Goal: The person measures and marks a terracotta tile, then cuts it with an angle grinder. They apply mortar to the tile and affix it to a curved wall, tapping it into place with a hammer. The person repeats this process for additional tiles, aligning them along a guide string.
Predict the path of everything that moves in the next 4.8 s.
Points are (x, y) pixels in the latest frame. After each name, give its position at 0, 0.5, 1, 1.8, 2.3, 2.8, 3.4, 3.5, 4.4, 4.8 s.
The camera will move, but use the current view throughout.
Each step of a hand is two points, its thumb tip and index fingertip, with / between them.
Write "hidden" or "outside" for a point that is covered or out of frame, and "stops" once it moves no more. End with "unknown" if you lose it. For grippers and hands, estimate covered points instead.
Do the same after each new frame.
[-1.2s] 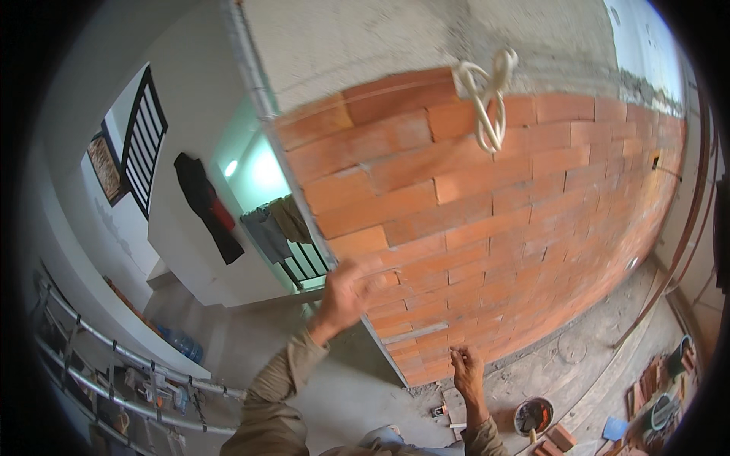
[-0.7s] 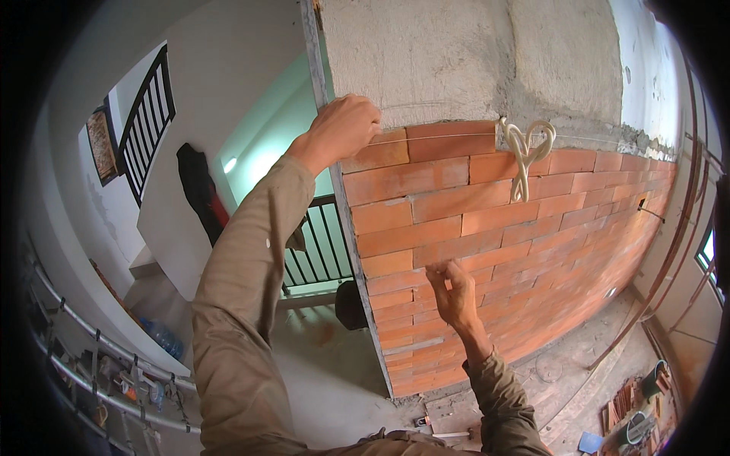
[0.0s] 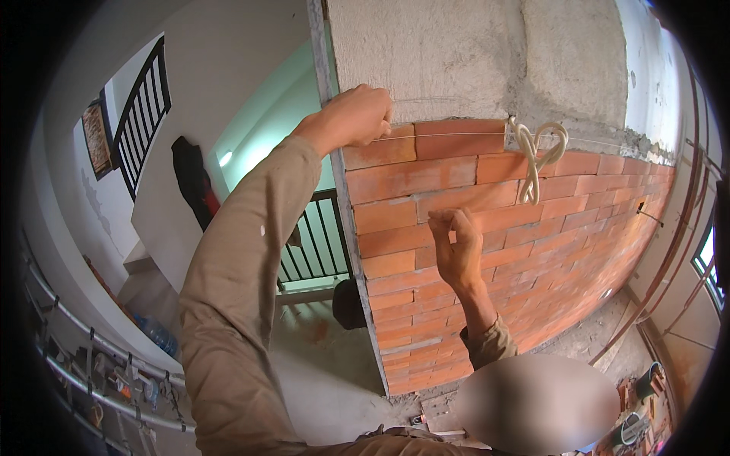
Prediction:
small pale spacer chip: (440, 213) (426, 202) (408, 175) hidden hidden hidden (393, 164) stops
left hand: (379, 134)/(373, 126) (377, 161)/(388, 129) (380, 153)/(386, 133) (378, 159)/(386, 129) (378, 153)/(386, 131) (376, 152)/(387, 128) (378, 157)/(386, 127) (378, 157)/(386, 127) (376, 159)/(387, 128) (406, 266)/(415, 251)
right hand: (435, 221)/(434, 216) (427, 208)/(427, 203) (416, 179)/(415, 172) (405, 175)/(399, 162) (404, 173)/(395, 162) (404, 164)/(400, 162) (396, 187)/(392, 166) (395, 188)/(392, 167) (401, 197)/(402, 169) (426, 295)/(428, 278)

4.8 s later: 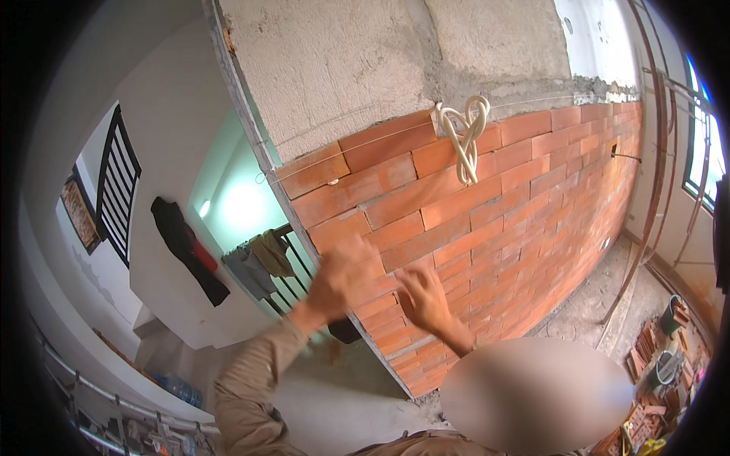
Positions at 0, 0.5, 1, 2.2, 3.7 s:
left hand: (369, 273)/(373, 257) (392, 436)/(387, 431) (436, 420)/(422, 425) (418, 454)/(410, 454) outside
right hand: (403, 295)/(399, 278) (511, 435)/(515, 431) (513, 395)/(515, 391) (514, 444)/(518, 445) outside

